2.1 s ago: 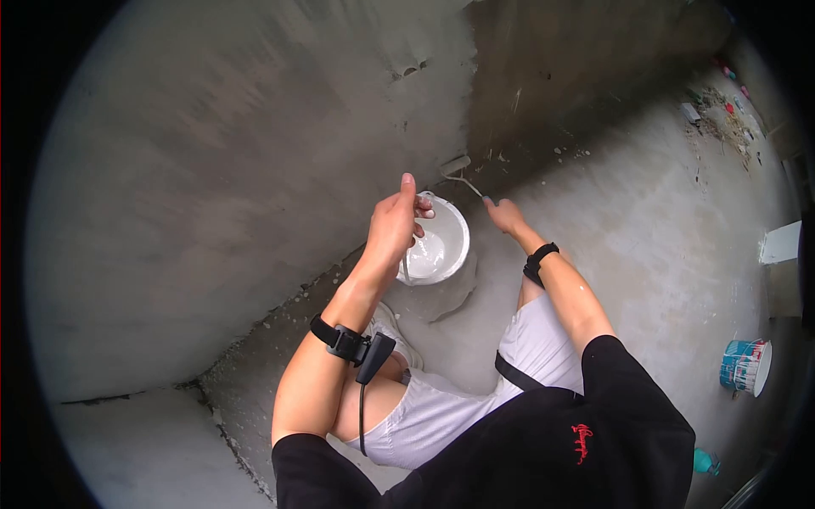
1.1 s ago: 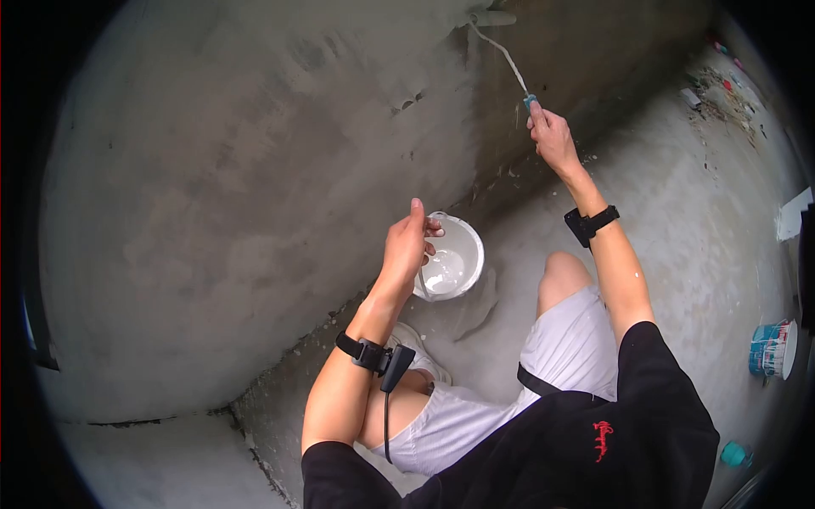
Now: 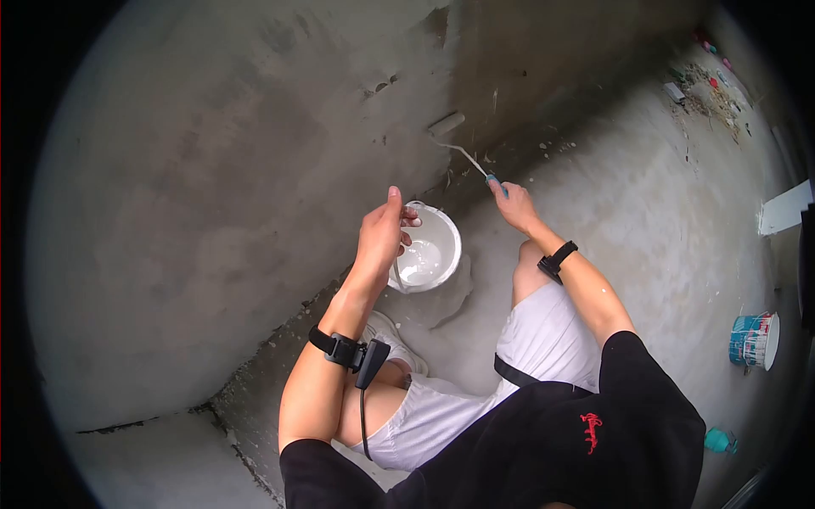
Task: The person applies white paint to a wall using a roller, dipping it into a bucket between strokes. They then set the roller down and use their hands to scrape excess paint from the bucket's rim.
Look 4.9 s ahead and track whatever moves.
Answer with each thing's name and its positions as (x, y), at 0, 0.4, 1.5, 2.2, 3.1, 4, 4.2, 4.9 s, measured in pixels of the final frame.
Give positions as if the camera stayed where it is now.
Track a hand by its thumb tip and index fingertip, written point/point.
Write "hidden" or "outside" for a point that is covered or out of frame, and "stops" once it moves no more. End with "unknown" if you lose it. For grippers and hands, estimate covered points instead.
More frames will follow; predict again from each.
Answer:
paint roller with blue handle: (470, 159) (472, 96) (476, 142) (497, 36) (471, 168) (475, 94) (471, 145) (469, 145)
right hand: (490, 182)/(499, 196) (495, 130)/(502, 146) (498, 168)/(505, 186) (514, 72)/(513, 100) (491, 189)/(497, 204) (492, 130)/(497, 147) (487, 173)/(492, 189) (487, 175)/(493, 190)

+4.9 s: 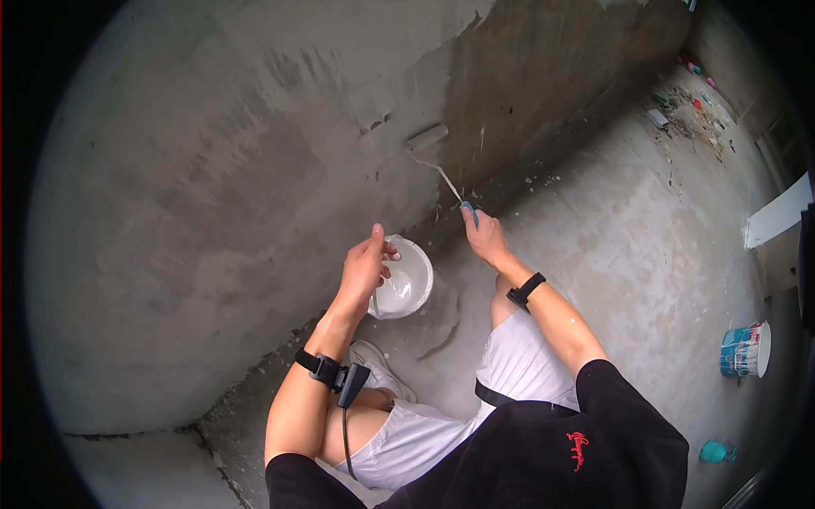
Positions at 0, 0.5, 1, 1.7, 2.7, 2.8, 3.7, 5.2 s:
paint roller with blue handle: (450, 182) (438, 127) (443, 191) (417, 166) (424, 201) (429, 210) (435, 219) (462, 191)
right hand: (465, 210)/(472, 224) (454, 162)/(460, 179) (462, 218)/(471, 231) (433, 196)/(443, 210) (441, 228)/(451, 239) (444, 235)/(455, 246) (450, 235)/(461, 250) (478, 210)/(487, 229)

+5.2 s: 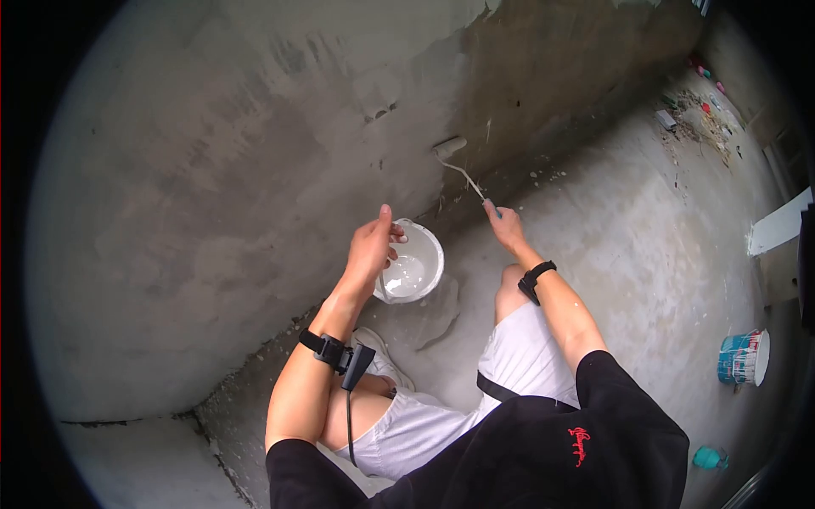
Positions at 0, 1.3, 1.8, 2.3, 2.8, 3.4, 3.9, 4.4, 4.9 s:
small white paint bucket: (409, 261) (403, 263) (405, 262) (417, 264) (421, 266) (412, 270) (411, 275) (419, 275) (419, 272)
paint roller with blue handle: (470, 181) (480, 197) (451, 280) (452, 278) (454, 279) (440, 287) (441, 289) (455, 286) (453, 284)
left hand: (386, 206)/(401, 234) (381, 208)/(392, 232) (391, 224)/(399, 241) (408, 226)/(413, 241) (408, 214)/(420, 239) (404, 214)/(417, 239) stops
right hand: (486, 200)/(494, 219) (504, 225)/(517, 242) (486, 292)/(504, 293) (475, 286)/(484, 267) (479, 283)/(489, 268) (477, 303)/(486, 293) (477, 303)/(487, 276) (479, 291)/(507, 236) (477, 290)/(513, 234)

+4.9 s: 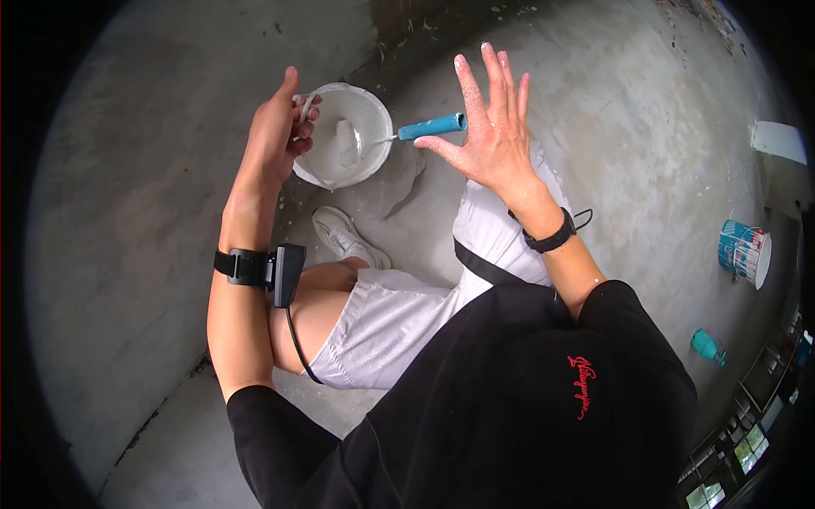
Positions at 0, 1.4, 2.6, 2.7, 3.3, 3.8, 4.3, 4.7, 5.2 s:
right hand: (422, 142)/(461, 57) (513, 103)/(525, 121) (512, 109)/(490, 100) (509, 108)/(486, 95) (433, 149)/(432, 131) (437, 153)/(436, 136) (433, 155)/(442, 144) (431, 155)/(437, 142) (427, 159)/(431, 141)

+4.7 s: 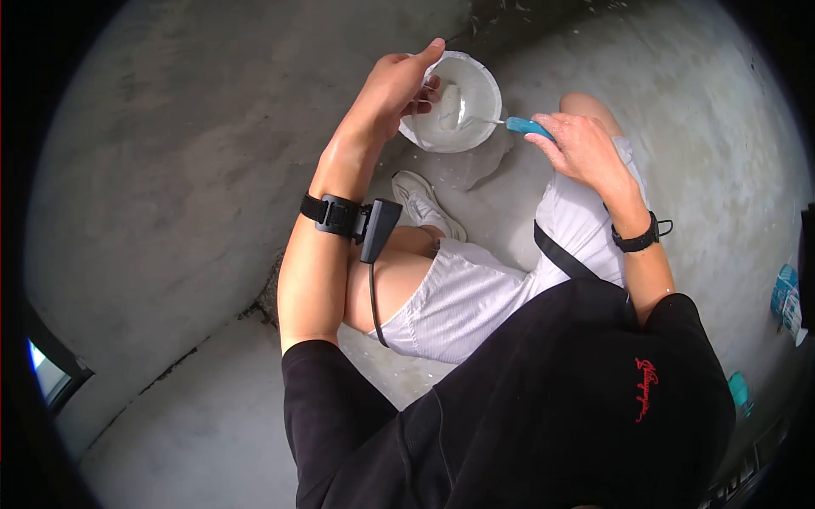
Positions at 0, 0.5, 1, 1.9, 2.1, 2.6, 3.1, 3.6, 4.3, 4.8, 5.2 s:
small white paint bucket: (450, 102) (446, 109) (452, 111) (457, 112) (455, 109) (458, 113) (456, 111) (433, 99) (416, 83) stops
paint roller with blue handle: (495, 122) (489, 123) (495, 129) (489, 129) (487, 129) (493, 133) (494, 130) (487, 115) (488, 65) (492, 59) (500, 47)
left hand: (441, 45)/(442, 71) (442, 47)/(436, 71) (440, 54)/(443, 76) (443, 70)/(451, 82) (443, 71)/(452, 81) (444, 73)/(451, 84) (440, 71)/(447, 81) (407, 57)/(418, 64) (370, 43)/(380, 45) (370, 42)/(380, 44) unknown
right hand: (534, 137)/(540, 125) (531, 140)/(536, 123) (533, 142)/(541, 130) (525, 146)/(534, 135) (523, 144)/(532, 134) (529, 146)/(540, 137) (534, 141)/(539, 130) (539, 128)/(543, 118) (567, 86)/(562, 102) (575, 83)/(571, 104) (586, 81)/(565, 96)

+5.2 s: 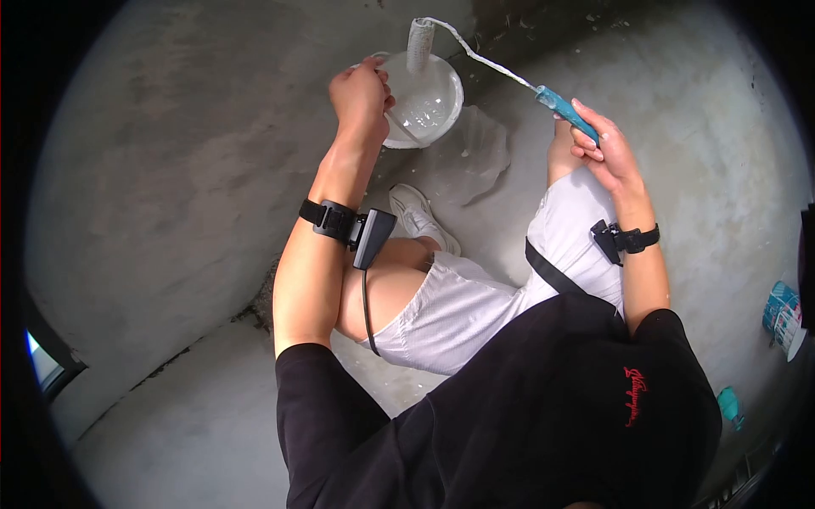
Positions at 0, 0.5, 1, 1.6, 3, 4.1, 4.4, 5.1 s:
paint roller with blue handle: (498, 69) (534, 36) (529, 28) (519, 26) (523, 36) (521, 3) (520, 14) (513, 19)
right hand: (580, 103)/(559, 118) (596, 78)/(574, 88) (569, 51)/(555, 58) (551, 45)/(538, 48) (554, 70)/(552, 69) (551, 44)/(558, 39) (552, 50)/(559, 45) (546, 53)/(554, 51)

